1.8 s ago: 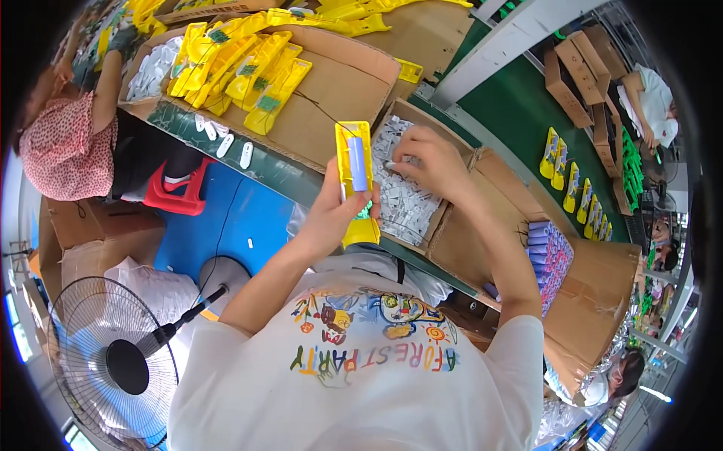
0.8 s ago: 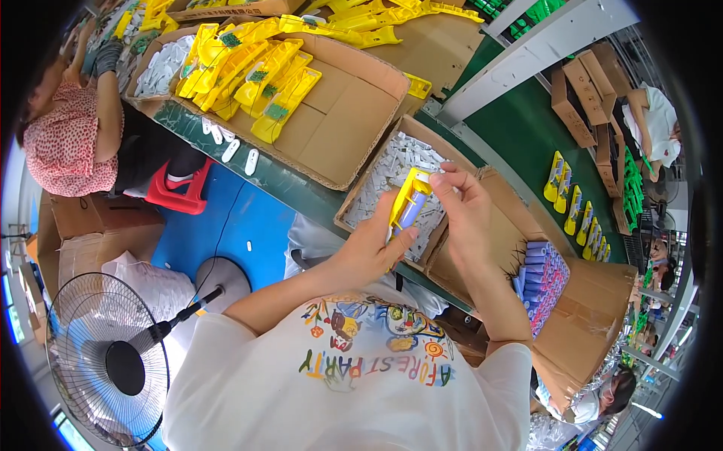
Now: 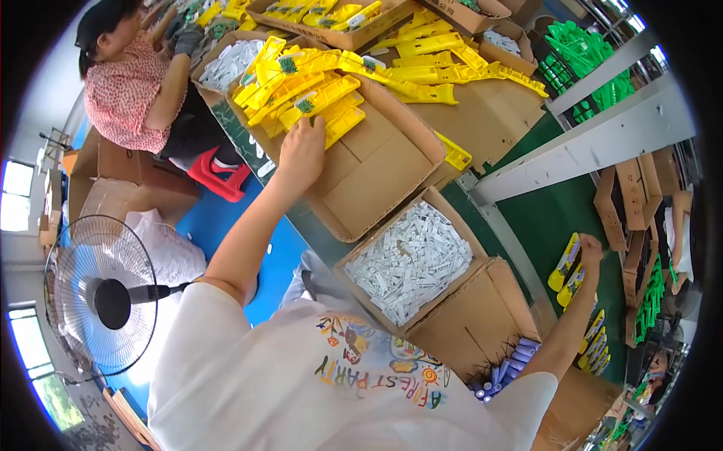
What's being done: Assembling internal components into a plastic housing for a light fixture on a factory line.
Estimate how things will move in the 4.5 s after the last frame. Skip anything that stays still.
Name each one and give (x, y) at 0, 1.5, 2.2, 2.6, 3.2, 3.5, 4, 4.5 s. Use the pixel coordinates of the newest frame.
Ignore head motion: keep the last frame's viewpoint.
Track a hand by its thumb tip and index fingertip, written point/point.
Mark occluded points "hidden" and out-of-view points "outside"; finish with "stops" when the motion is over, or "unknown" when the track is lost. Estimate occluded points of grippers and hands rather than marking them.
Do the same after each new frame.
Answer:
yellow plastic housing: (565, 262) (567, 290) stops
yellow plastic housing: (337, 127) (454, 290) (439, 320) (416, 285) (366, 249) (374, 253) (392, 269) (408, 263)
purple battery cell: hidden hidden (502, 305) (437, 266) (383, 221) (391, 229) (410, 251) (421, 255)
left hand: (317, 149)/(318, 130) (445, 304)/(459, 283) (432, 338)/(450, 326) (410, 306)/(428, 286) (363, 267)/(381, 241) (370, 275)/(386, 249) (382, 282)/(399, 265) (404, 286)/(412, 247)
right hand: (587, 237)/(587, 232) (439, 322)/(447, 323) (489, 340)/(496, 333) (424, 313)/(419, 295) (411, 245)/(409, 238) (424, 250)/(423, 244) (439, 247)/(435, 238) (438, 251)/(442, 221)

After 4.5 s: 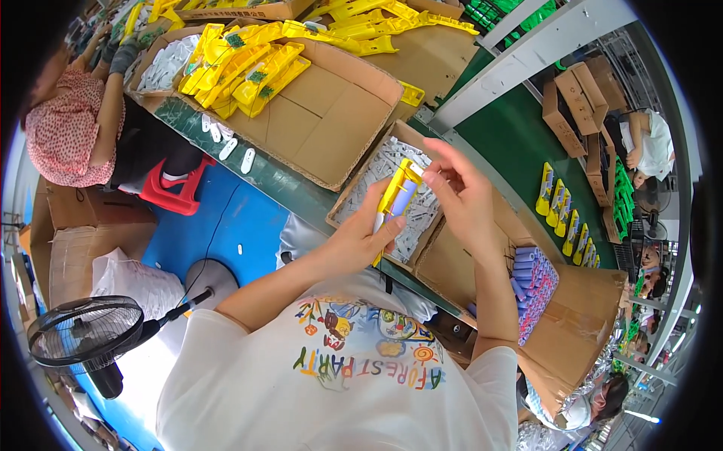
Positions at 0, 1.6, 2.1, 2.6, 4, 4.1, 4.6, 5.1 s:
yellow plastic housing: (394, 205) (553, 189) stops
yellow plastic housing: hidden (353, 95) (412, 227) (426, 225) (398, 223) (362, 194) (362, 223) (382, 220)
yellow plastic housing: hidden (346, 134) (342, 115) stops
purple battery cell: (402, 198) (549, 179) stops
purple battery cell: hidden hidden hidden hidden (410, 208) (367, 173) (369, 209) (389, 209)
left hand: (403, 219)/(399, 183) (334, 128)/(338, 94) (429, 236)/(430, 219) (416, 244)/(426, 203) (396, 247)/(412, 219) (368, 216)/(375, 183) (359, 235)/(377, 197) (389, 230)/(390, 219)
right hand: (427, 176)/(424, 148) (467, 210)/(462, 192) (467, 201)/(471, 185) (441, 242)/(442, 229) (419, 242)/(410, 219) (416, 174)/(409, 156) (411, 176)/(411, 164) (410, 186)/(410, 170)

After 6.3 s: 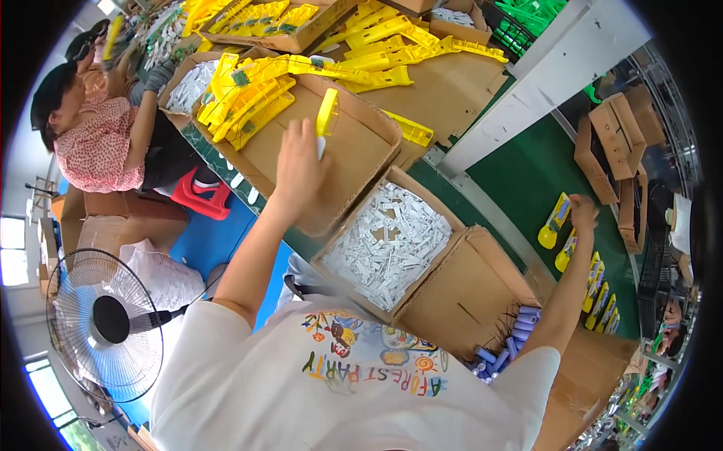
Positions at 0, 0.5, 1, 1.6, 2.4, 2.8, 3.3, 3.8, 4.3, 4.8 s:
yellow plastic housing: (555, 221) (560, 247) stops
yellow plastic housing: (325, 120) (399, 251) (423, 276) (432, 274) (420, 295) (423, 292) (420, 299) (399, 303) (328, 246) (368, 268)
purple battery cell: (561, 213) (564, 237) stops
purple battery cell: hidden hidden hidden (496, 355) (487, 342) (480, 363) (461, 322) (415, 293) (329, 230) (374, 257)
left hand: (325, 146)/(312, 125) (397, 264)/(410, 239) (409, 282)/(429, 263) (423, 286)/(435, 271) (409, 304)/(432, 287) (416, 295)/(431, 286) (414, 317)/(432, 293) (399, 326)/(425, 293) (335, 259)/(351, 226) (375, 276)/(384, 260)
right hand: (575, 199)/(577, 194) (413, 274)/(426, 254) (426, 284)/(434, 287) (421, 306)/(427, 305) (504, 339)/(508, 339) (431, 306)/(426, 297) (460, 332)/(463, 315) (413, 308)/(405, 285) (403, 229)/(404, 228) (402, 245)/(406, 232)

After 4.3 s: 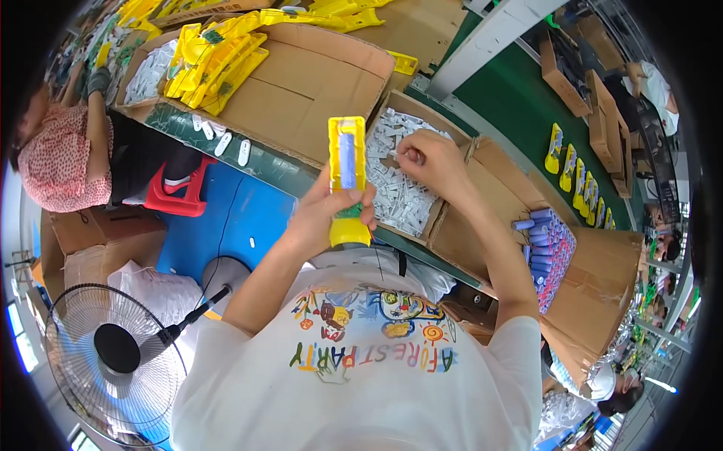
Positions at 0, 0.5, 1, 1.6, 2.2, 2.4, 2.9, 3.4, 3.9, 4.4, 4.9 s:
yellow plastic housing: (348, 180) (393, 196) (540, 118) (558, 139) stops
yellow plastic housing: hidden hidden hidden (415, 72) (457, 192) (455, 193) (437, 192) (456, 210) (368, 173) (392, 194) (395, 205)
purple battery cell: (348, 160) (399, 182) (552, 109) (562, 133) stops
purple battery cell: hidden hidden hidden hidden hidden hidden hidden (473, 209) (369, 154) (400, 173) (408, 184)
small white plastic piece: (398, 157) (415, 156) hidden hidden hidden hidden hidden hidden hidden hidden hidden
left hand: (357, 193)/(363, 159) (403, 202)/(402, 188) (330, 68)/(344, 60) (438, 79)/(434, 78) (449, 218)/(454, 173) (446, 216)/(451, 176) (435, 214)/(442, 189) (450, 232)/(461, 200) (372, 186)/(377, 157) (400, 196)/(404, 177) (407, 202)/(414, 183)
right hand: (407, 159)/(408, 158) (421, 165)/(422, 152) (565, 96)/(562, 89) (514, 153)/(516, 126) (459, 201)/(464, 201) (466, 199)/(477, 198) (514, 230)/(511, 214) (472, 218)/(479, 222) (414, 151)/(415, 144) (439, 158)/(437, 147) (452, 189)/(434, 162)

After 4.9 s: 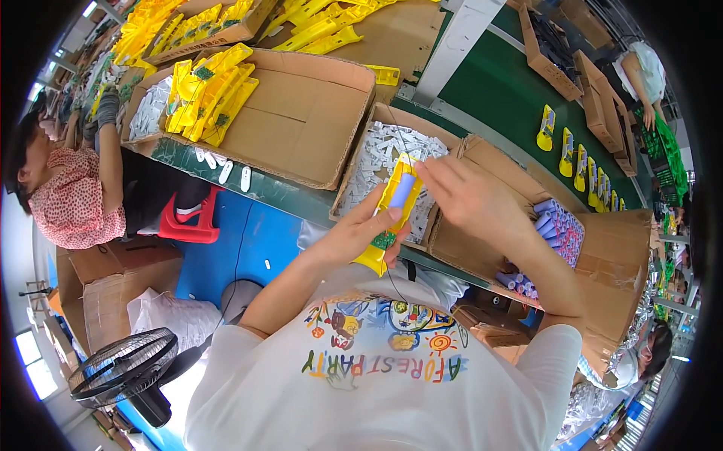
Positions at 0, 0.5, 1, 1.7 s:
yellow plastic housing: (391, 214) (425, 207) (422, 199) (432, 208)
purple battery cell: (401, 192) (435, 193) (431, 186) (439, 196)
small white plastic piece: (413, 163) (443, 167) (463, 161) (444, 160)
left hand: (400, 210)/(408, 190) (433, 211)/(438, 200) (434, 208)/(435, 191) (441, 222)/(446, 199)
right hand: (444, 191)/(423, 167) (453, 169)/(442, 157) (464, 167)/(457, 158) (454, 167)/(448, 160)

